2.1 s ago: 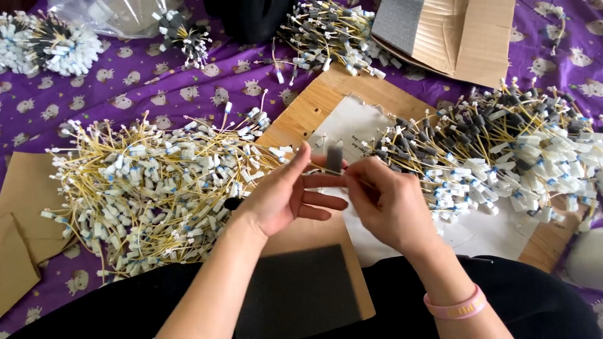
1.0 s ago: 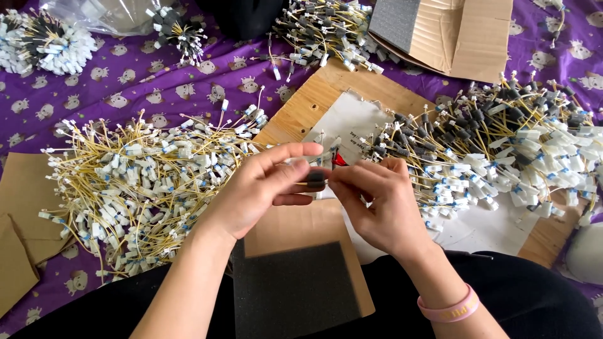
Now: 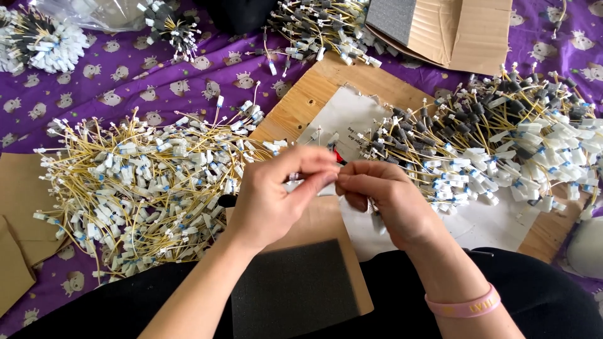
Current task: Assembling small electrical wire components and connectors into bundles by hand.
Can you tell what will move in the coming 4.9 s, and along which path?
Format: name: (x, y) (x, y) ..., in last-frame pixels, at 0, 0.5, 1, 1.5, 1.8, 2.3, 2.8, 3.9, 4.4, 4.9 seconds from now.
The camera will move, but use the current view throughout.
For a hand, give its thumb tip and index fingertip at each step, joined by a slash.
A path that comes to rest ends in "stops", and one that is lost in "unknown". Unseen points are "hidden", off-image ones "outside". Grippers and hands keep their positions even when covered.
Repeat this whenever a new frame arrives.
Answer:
yellow wire with white connectors: hidden (316, 173) (340, 147) (346, 157) (342, 157) (344, 155) (353, 159) (355, 165) stops
dark foam strip: hidden hidden (234, 249) (234, 249) (234, 249) (233, 268) (278, 218) (343, 171) (344, 171) (349, 170)
left hand: (332, 176)/(340, 159) (319, 181)/(307, 187) (365, 225)/(360, 224) (247, 258)/(239, 213) (249, 270)/(236, 228) (246, 271)/(223, 266) (274, 223)/(270, 224) (340, 175)/(335, 176) (339, 170)/(335, 174) (352, 165)/(339, 175)
right hand: (339, 178)/(336, 194) (403, 142)/(409, 118) (360, 167)/(356, 152) (364, 185)/(352, 156) (362, 184)/(348, 157) (362, 181)/(349, 155) (362, 182)/(358, 154) (366, 182)/(361, 159) (364, 183)/(359, 160) (365, 184)/(356, 165)

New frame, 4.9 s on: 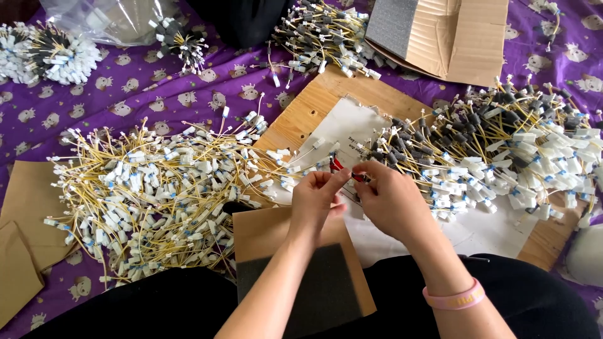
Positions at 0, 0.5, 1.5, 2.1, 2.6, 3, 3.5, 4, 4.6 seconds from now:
brown backing sheet with black foam: (318, 273) (318, 273) (318, 273) (318, 273) (318, 273) (318, 273) (318, 273) (318, 273) (291, 258)
yellow wire with white connectors: (352, 174) (357, 164) (334, 176) (333, 182) (342, 194) hidden hidden hidden hidden
dark foam strip: (346, 176) (339, 169) (321, 174) (323, 180) hidden hidden hidden hidden hidden
yellow wire with white connectors: hidden hidden hidden hidden hidden (257, 182) (283, 171) (322, 161) (347, 171)
left hand: (350, 172)/(337, 182) (313, 189)/(336, 237) (321, 182)/(298, 125) (297, 159)/(314, 135) (329, 198)/(338, 189) (251, 188)/(254, 186) (265, 175)/(266, 174) (320, 170)/(328, 150) (352, 271)/(354, 250)
right hand: (361, 190)/(353, 172) (364, 169)/(360, 164) (339, 182)/(337, 177) (340, 187)/(338, 188) (345, 196)/(334, 201) (388, 164)/(399, 144) (358, 167)/(343, 153) (340, 178)/(332, 164) (361, 183)/(353, 184)

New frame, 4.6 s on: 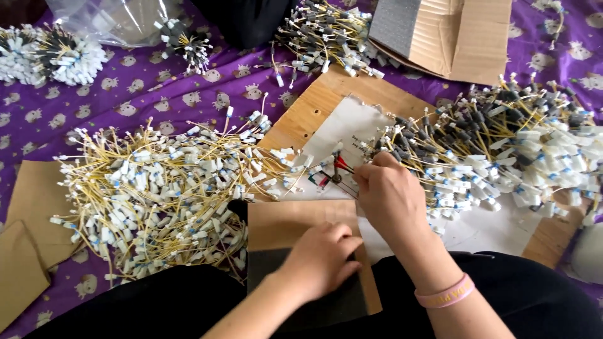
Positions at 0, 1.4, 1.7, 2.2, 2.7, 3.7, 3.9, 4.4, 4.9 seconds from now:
brown backing sheet with black foam: (297, 250) (322, 267) stops
yellow wire with white connectors: (351, 168) (353, 170) (358, 171) (357, 171) (358, 173) (342, 177) (348, 181) (356, 194) hidden
dark foam strip: hidden (338, 179) (348, 178) (353, 175) (347, 168) (335, 174) (341, 180) hidden hidden
left hand: (355, 266)/(357, 245) (338, 188)/(327, 174) (340, 184)/(340, 181) (351, 173)/(347, 182) (317, 145)/(353, 172) (297, 140)/(317, 139) (326, 166)/(337, 145) (347, 194)/(361, 184) (280, 191)/(277, 198)
right hand: (365, 179)/(357, 180) (367, 182)/(359, 172) (368, 184)/(359, 172) (368, 185)/(359, 169) (364, 178)/(362, 174) (351, 178)/(342, 177) (353, 186)/(349, 192) (358, 194)/(346, 203) (398, 169)/(396, 148)

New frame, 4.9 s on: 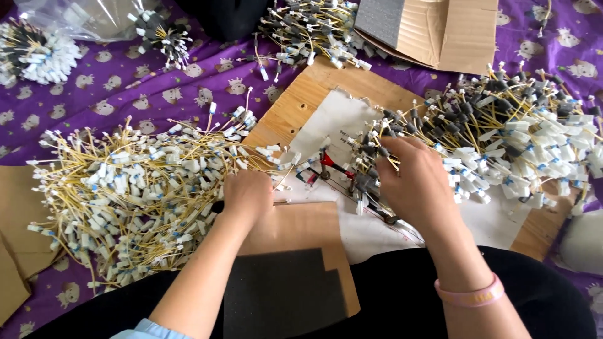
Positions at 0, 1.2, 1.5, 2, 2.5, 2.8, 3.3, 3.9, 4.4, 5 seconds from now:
brown backing sheet with black foam: (290, 269) (290, 269) (283, 261) (274, 260) (279, 265) stops
yellow wire with white connectors: (277, 186) (335, 162) (334, 162) (335, 163) (338, 166) (338, 166) (338, 167) (341, 169) stops
dark foam strip: (333, 282) hidden hidden hidden hidden hidden (313, 247) (333, 174) stops
left hand: (266, 190)/(264, 197) (335, 282)/(335, 261) (348, 307)/(330, 270) (347, 310)/(327, 270) (347, 309)/(332, 247) (346, 310)/(326, 284) (331, 252)/(326, 244) (326, 178)/(325, 174) (330, 173)/(328, 173) (316, 178)/(330, 211)
right hand: (379, 164)/(378, 143) (347, 172)/(341, 167) (347, 173)/(342, 168) (347, 175)/(342, 170) (346, 178)/(343, 166) (345, 180)/(343, 167) (345, 180)/(342, 166) (352, 184)/(345, 167) (352, 184)/(344, 167) (349, 173)/(347, 172)

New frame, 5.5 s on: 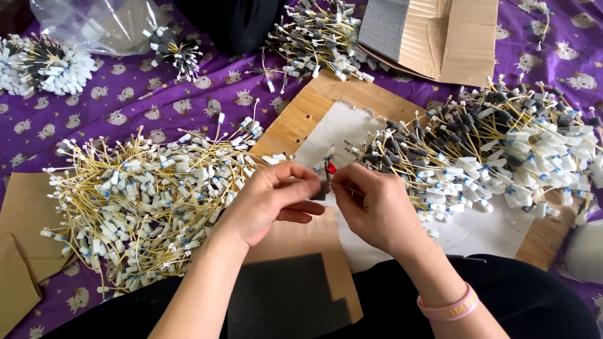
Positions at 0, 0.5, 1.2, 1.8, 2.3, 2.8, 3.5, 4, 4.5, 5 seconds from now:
yellow wire with white connectors: (333, 185) (319, 185) (329, 198) (330, 207) hidden hidden hidden hidden hidden hidden
dark foam strip: (321, 190) (309, 182) (320, 199) hidden hidden hidden hidden hidden hidden hidden
yellow wire with white connectors: hidden hidden hidden hidden (229, 178) (200, 167) (334, 164) (336, 165) (339, 164) (347, 171)
dark foam strip: hidden hidden hidden hidden (315, 260) (315, 260) (315, 260) (311, 262) (308, 265) (336, 181)
left hand: (314, 182)/(319, 181) (294, 169)/(301, 156) (324, 218)/(324, 166) (318, 211)/(323, 206) (225, 186)/(227, 169) (199, 176)/(199, 159) (315, 221)/(313, 202) (311, 271)/(324, 245) (304, 271)/(307, 246) (332, 190)/(327, 192)
right hand: (340, 191)/(334, 189) (329, 188)/(320, 185) (338, 198)/(337, 209) (333, 212)/(329, 219) (398, 165)/(401, 159) (353, 171)/(342, 162) (349, 177)/(348, 178) (350, 182)/(342, 169) (348, 180)/(346, 166) (359, 186)/(355, 168)

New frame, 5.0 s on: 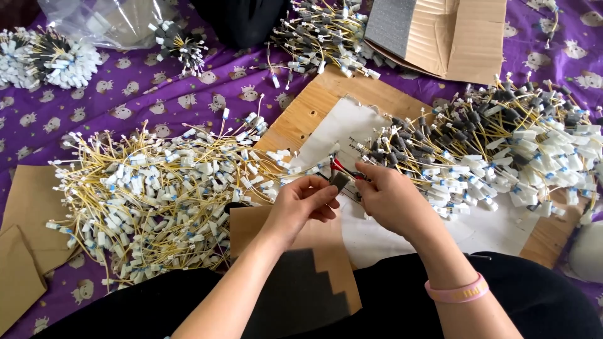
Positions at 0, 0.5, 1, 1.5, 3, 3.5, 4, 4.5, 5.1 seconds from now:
yellow wire with white connectors: (351, 171) (350, 173) (354, 174) (338, 173) (336, 193) hidden hidden hidden hidden
dark foam strip: (339, 181) (341, 180) (348, 181) (329, 173) hidden hidden hidden hidden hidden
yellow wire with white connectors: hidden hidden hidden hidden hidden (212, 164) (273, 162) (347, 160) (351, 167)
left hand: (335, 190)/(330, 192) (338, 187)/(334, 189) (344, 184)/(333, 208) (315, 156)/(325, 171) (327, 199)/(343, 185) (207, 165)/(212, 155) (205, 149)/(193, 120) (338, 147)/(344, 158) (301, 262)/(311, 233)
right hand: (362, 187)/(359, 168) (364, 186)/(357, 167) (363, 183)/(362, 180) (345, 188)/(342, 184) (333, 198)/(336, 213) (401, 163)/(403, 161) (365, 154)/(352, 142) (352, 171)/(351, 167) (358, 181)/(360, 175)

